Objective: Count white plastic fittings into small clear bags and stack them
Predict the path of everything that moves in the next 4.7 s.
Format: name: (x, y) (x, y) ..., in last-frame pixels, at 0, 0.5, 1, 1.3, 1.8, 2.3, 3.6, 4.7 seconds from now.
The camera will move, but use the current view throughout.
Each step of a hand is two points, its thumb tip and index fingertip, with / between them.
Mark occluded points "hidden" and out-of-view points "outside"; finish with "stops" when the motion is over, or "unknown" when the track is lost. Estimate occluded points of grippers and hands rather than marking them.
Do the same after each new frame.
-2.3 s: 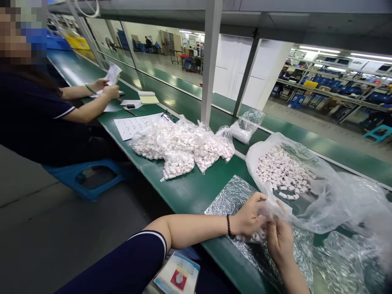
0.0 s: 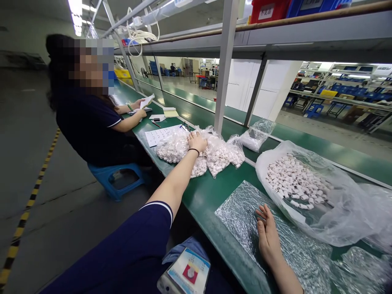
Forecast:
left hand: (206, 140)/(200, 134) (205, 138)/(200, 133) (209, 139)/(199, 124) (255, 154)/(256, 132) (263, 201)/(264, 186) (261, 199)/(258, 184) (260, 200)/(261, 189) (260, 200)/(261, 189)
right hand: (259, 220)/(264, 205) (255, 220)/(259, 205) (248, 222)/(247, 209) (243, 224)/(243, 212) (243, 226)/(242, 217) (273, 191)/(274, 184) (267, 174)/(273, 168) (290, 174)/(294, 172)

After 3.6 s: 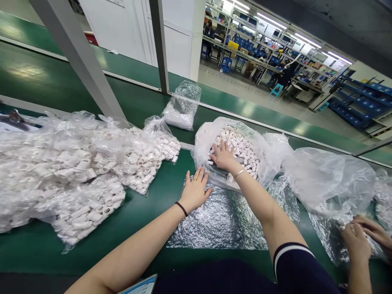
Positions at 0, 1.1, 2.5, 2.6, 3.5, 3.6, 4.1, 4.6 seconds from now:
white plastic fitting: hidden hidden (216, 175) (217, 175) (223, 192) (223, 192) (219, 199) (218, 201)
white plastic fitting: hidden hidden (233, 181) (233, 183) (225, 196) (225, 196) (221, 202) (221, 202)
left hand: (212, 186)/(210, 173) (212, 187)/(209, 173) (211, 178)/(214, 173) (212, 178)/(214, 175) (219, 196)/(222, 192) (220, 198)/(222, 192) (214, 209)/(219, 203) (217, 209)/(220, 198)
right hand: (210, 155)/(214, 145) (229, 147)/(231, 142) (231, 184)/(231, 179) (232, 184)/(231, 182) (231, 191)/(221, 190) (227, 196)/(220, 191) (219, 208)/(214, 195) (224, 179)/(221, 176)

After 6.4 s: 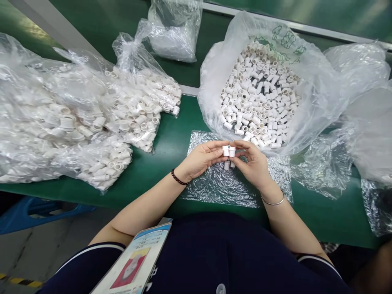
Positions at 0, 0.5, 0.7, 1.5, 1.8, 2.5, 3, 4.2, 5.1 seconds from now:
pair of white plastic fittings: (229, 151) (214, 154) (219, 163) (212, 157) hidden hidden hidden hidden hidden
pair of white plastic fittings: hidden hidden (248, 133) (241, 131) (228, 149) (225, 151) (222, 152) (214, 167) (214, 167)
pair of white plastic fittings: hidden hidden hidden hidden hidden hidden hidden (221, 147) (211, 143)
left hand: (226, 152)/(230, 143) (222, 160)/(224, 152) (220, 167)/(227, 165) (219, 159)/(224, 152) (229, 152)/(229, 151) (227, 150)/(226, 147) (220, 147)/(225, 145) (213, 136)/(227, 132) (206, 127)/(220, 134)
right hand: (232, 157)/(232, 142) (226, 155)/(224, 148) (245, 135)/(241, 128) (239, 140)/(240, 133) (230, 157)/(232, 149) (229, 153)/(228, 150) (223, 154)/(226, 153) (220, 147)/(220, 137) (253, 140)/(252, 134)

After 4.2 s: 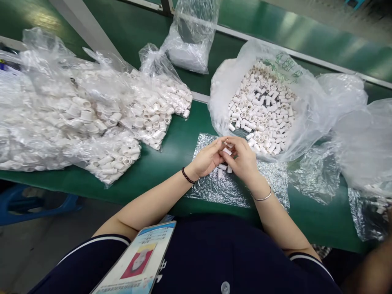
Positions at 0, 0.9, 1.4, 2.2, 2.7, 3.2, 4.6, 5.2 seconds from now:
pair of white plastic fittings: (227, 150) (218, 145) (224, 160) hidden hidden hidden hidden hidden
pair of white plastic fittings: hidden hidden (249, 142) (229, 157) (227, 153) (220, 152) hidden hidden
white plastic fitting: hidden hidden hidden hidden hidden hidden (246, 204) (242, 167)
left hand: (221, 140)/(233, 137) (216, 130)/(226, 138) (226, 142)/(231, 145) (227, 145)/(233, 142) (210, 130)/(228, 139) (214, 132)/(226, 139) (223, 164)/(222, 161) (215, 172)/(217, 165)
right hand: (225, 149)/(226, 141) (256, 145)/(254, 140) (243, 144)/(248, 137) (227, 160)/(224, 145) (228, 158)/(229, 144) (226, 159)/(223, 151) (245, 208)/(246, 204) (244, 169)/(243, 166)

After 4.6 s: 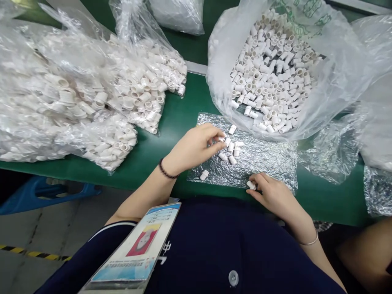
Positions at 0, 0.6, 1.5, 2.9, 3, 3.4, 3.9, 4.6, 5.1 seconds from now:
white plastic fitting: (251, 185) (247, 147) hidden hidden hidden hidden hidden hidden hidden
pair of white plastic fittings: hidden hidden (248, 110) (236, 137) (237, 137) (238, 135) hidden hidden hidden
pair of white plastic fittings: hidden hidden hidden hidden hidden hidden hidden (255, 121) (234, 133)
left hand: (226, 145)/(225, 141) (218, 153)/(220, 146) (257, 142)/(257, 119) (226, 116)/(241, 128) (226, 116)/(244, 128) (235, 121)/(239, 125) (231, 121)/(235, 125) (236, 127)/(239, 127) (226, 116)/(241, 123)
right hand: (250, 189)/(252, 185) (250, 149)/(249, 146) (252, 117)/(247, 110) (234, 141)/(231, 131) (234, 140)/(231, 133) (240, 142)/(238, 135) (264, 123)/(266, 116) (255, 121)/(252, 118) (239, 133)/(233, 124)

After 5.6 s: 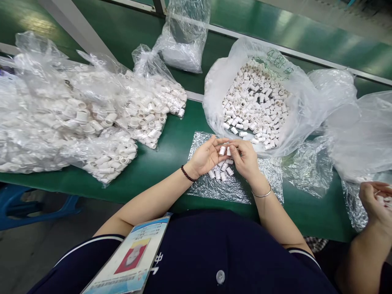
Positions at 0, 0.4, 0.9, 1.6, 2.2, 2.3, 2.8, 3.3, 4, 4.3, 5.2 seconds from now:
pair of white plastic fittings: (225, 151) (215, 145) (221, 149) hidden hidden hidden hidden hidden hidden hidden hidden
pair of white plastic fittings: hidden hidden hidden hidden hidden (243, 136) (225, 140) (226, 143) (225, 150) (225, 150) hidden
pair of white plastic fittings: hidden hidden hidden hidden hidden hidden hidden hidden (237, 124) (235, 125) (220, 146)
left hand: (213, 135)/(229, 141) (214, 132)/(222, 136) (216, 136)/(220, 139) (223, 141)/(223, 143) (223, 144)/(224, 144) (224, 144)/(224, 145) (225, 143)/(224, 135) (222, 139)/(224, 135) (223, 141)/(221, 151) (211, 131)/(219, 140) (220, 138)/(222, 138)
right hand: (231, 147)/(227, 147) (257, 137)/(253, 134) (237, 147)/(241, 139) (253, 150)/(251, 142) (243, 150)/(239, 144) (241, 141)/(238, 135) (226, 142)/(224, 136) (226, 150)/(228, 141) (236, 127)/(234, 121) (236, 128)/(233, 123) (226, 147)/(221, 141)

